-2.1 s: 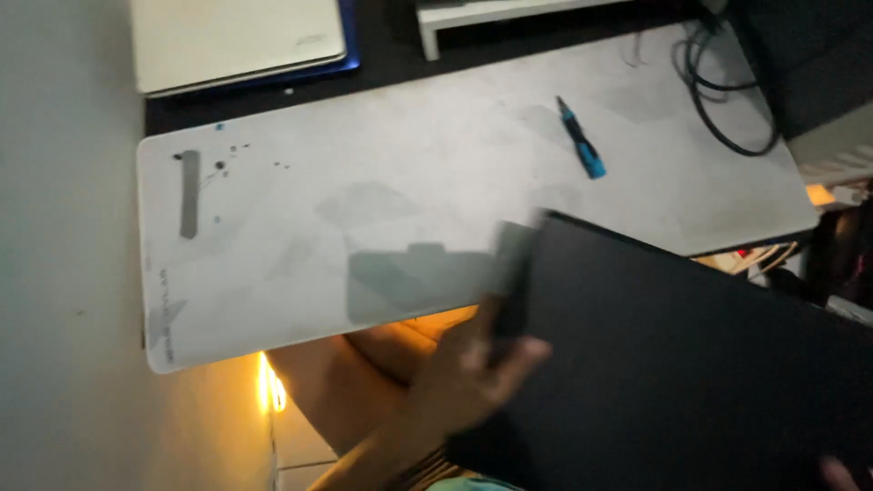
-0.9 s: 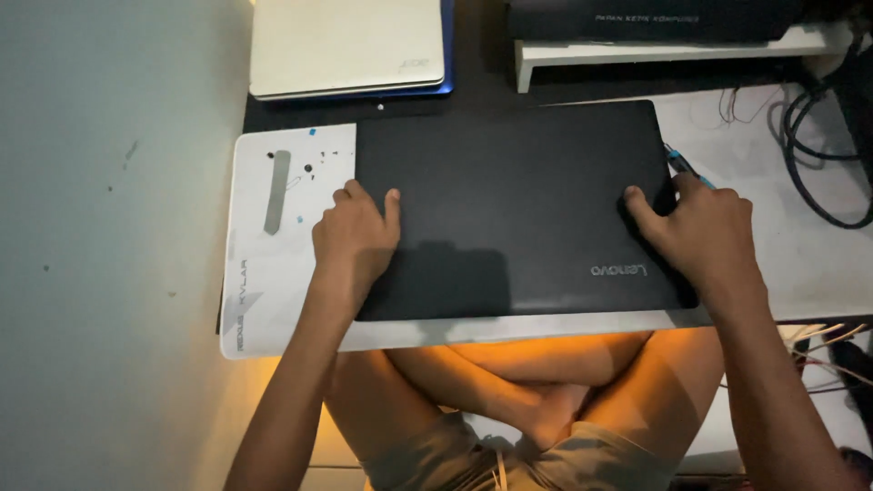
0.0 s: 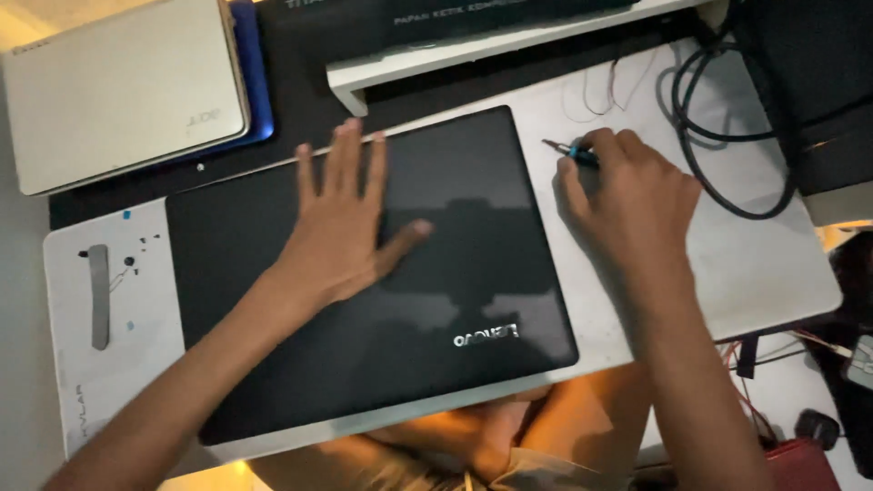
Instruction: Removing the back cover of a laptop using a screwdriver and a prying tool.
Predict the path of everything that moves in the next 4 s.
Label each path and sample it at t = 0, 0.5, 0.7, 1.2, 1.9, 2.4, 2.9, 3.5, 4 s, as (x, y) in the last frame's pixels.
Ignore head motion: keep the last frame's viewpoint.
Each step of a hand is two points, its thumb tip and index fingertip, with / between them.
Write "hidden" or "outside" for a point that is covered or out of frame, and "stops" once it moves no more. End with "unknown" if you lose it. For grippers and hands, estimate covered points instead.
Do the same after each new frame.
black Lenovo laptop: (371, 270) (371, 270) (371, 270) (371, 270) (371, 270) (371, 270) (371, 270) (371, 270) (393, 276)
blue and black screwdriver: (584, 155) (585, 186) (604, 193) (577, 213) (562, 227) (568, 236) (426, 399) (435, 398) (431, 392)
left hand: (424, 222)/(378, 139) (516, 399)/(525, 310) (446, 428)/(468, 357) (267, 332)/(243, 268) (367, 429)/(359, 342) (355, 417)/(333, 332) (369, 397)/(351, 336) (341, 396)/(309, 352) (328, 419)/(219, 347)
right hand: (570, 166)/(590, 147) (567, 172)/(582, 158) (586, 175)/(601, 158) (577, 188)/(595, 180) (557, 204)/(563, 195) (556, 204)/(561, 196) (420, 389)/(415, 324) (425, 397)/(403, 325) (427, 393)/(416, 305)

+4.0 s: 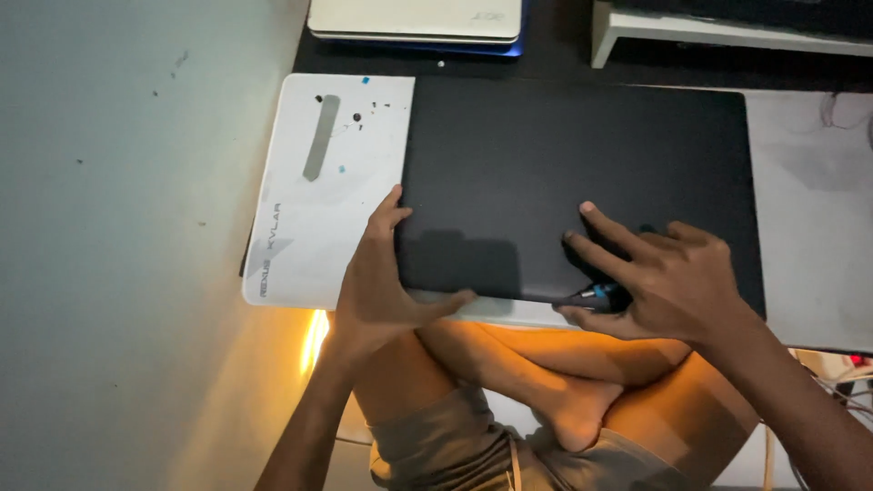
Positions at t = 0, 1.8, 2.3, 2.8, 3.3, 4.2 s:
black Lenovo laptop: (576, 194) (586, 152) (599, 156) stops
blue and black screwdriver: (610, 293) hidden (807, 80) (813, 98) (786, 114) (724, 113)
left hand: (475, 304)/(405, 207) (547, 218)/(530, 134) (765, 213)/(728, 123) (611, 165)/(625, 118) (458, 62)/(456, 74) (466, 50)/(462, 90)
right hand: (566, 313)/(581, 230) outside (771, 69)/(761, 66) (778, 79)/(765, 81) (752, 96)/(753, 98) (729, 134)/(716, 102)

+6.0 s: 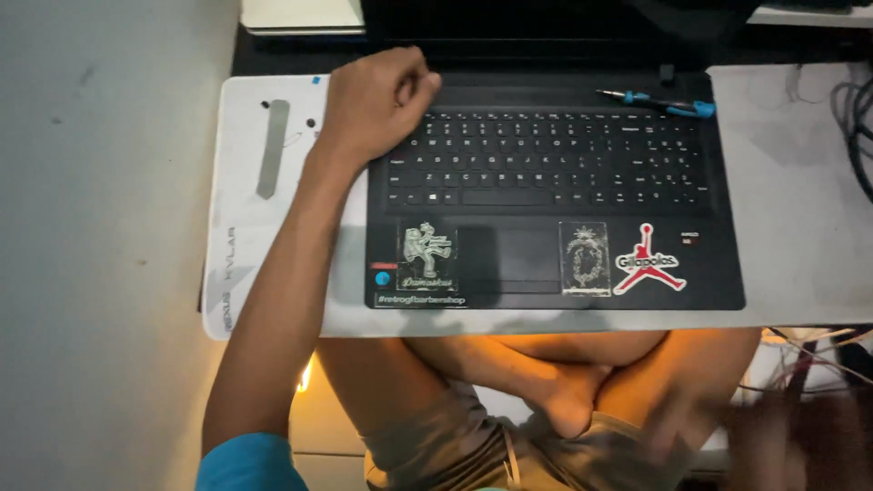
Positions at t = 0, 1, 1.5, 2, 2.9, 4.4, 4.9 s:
black Lenovo laptop: (548, 143) (548, 143) (548, 143) (548, 143) (548, 143) hidden (550, 166)
blue and black screwdriver: (660, 104) (738, 59) (740, 74) (742, 85) (754, 70) (840, 19) (781, 42)
left hand: (431, 79)/(418, 90) (392, 80)/(381, 82) (350, 57)/(348, 67) (326, 17)/(315, 20) (547, 176)/(516, 87) unknown

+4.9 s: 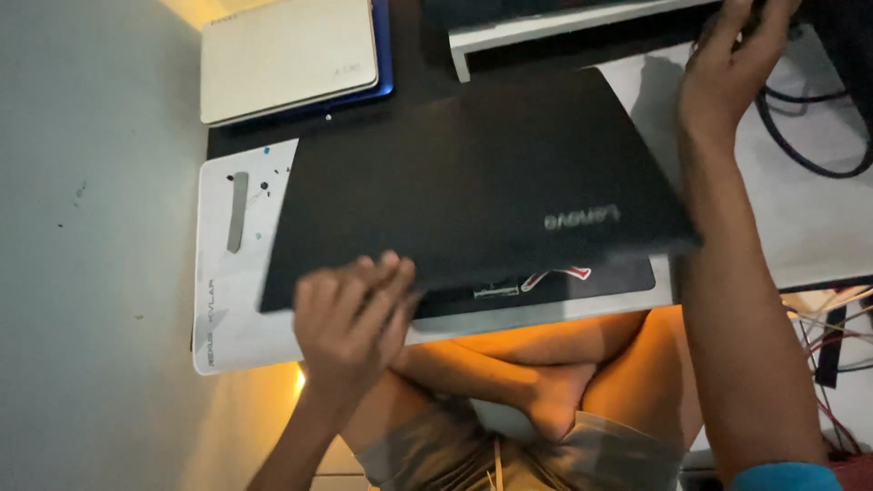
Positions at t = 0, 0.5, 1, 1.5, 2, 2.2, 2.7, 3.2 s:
black Lenovo laptop: (464, 191) (470, 202) (470, 202) (458, 212) (451, 150) (461, 153) (500, 214) (499, 219)
blue and black screwdriver: (655, 54) (630, 72) (610, 87) (615, 115) (635, 117) (647, 118) (649, 101) (641, 107)
left hand: (402, 291)/(404, 263) (442, 328)/(431, 299) (465, 320)/(444, 247) (411, 281)/(376, 245) (399, 49)/(341, 58) (389, 19)/(361, 41) (455, 106)/(423, 121) (453, 123)/(437, 106)
right hand: outside (702, 13)/(691, 8) (578, 99)/(595, 70) (591, 134)/(598, 129) (598, 105)/(577, 131) (676, 47)/(604, 88) (605, 108)/(634, 72) (603, 115)/(634, 92)

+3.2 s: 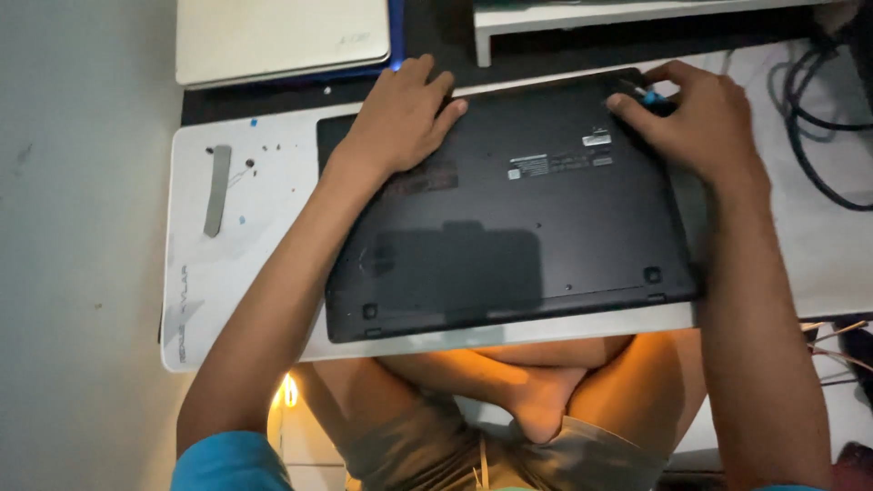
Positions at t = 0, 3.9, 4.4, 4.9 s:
black Lenovo laptop: (502, 207) (465, 205) stops
blue and black screwdriver: (657, 100) hidden (577, 55) (503, 164)
left hand: (460, 102)/(444, 83) (273, 82)/(281, 81) (340, 111)/(341, 111) (352, 109)/(351, 110)

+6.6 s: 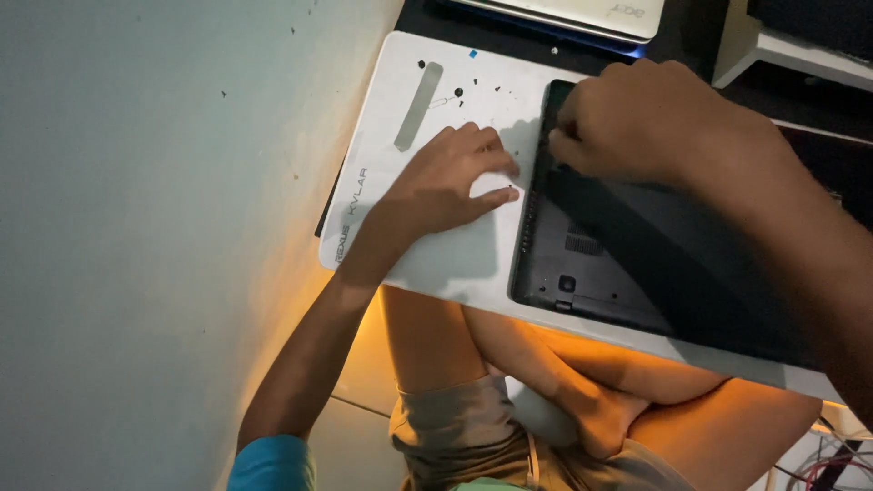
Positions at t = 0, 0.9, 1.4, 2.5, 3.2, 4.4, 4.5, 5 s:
blue and black screwdriver: hidden (585, 167) hidden hidden hidden hidden hidden (601, 132)
left hand: (511, 190)/(509, 170) (523, 140)/(537, 114) (534, 194)/(541, 184) (559, 194)/(548, 180) (549, 181)/(553, 177) (551, 193)/(544, 185) (558, 192)/(545, 183) (572, 189)/(563, 184)
right hand: (568, 139)/(601, 148) (578, 172)/(611, 183) (578, 166)/(601, 191) (584, 144)/(601, 173) (584, 155)/(575, 157) (578, 173)/(595, 182) (578, 167)/(589, 177) (683, 259)/(650, 159)

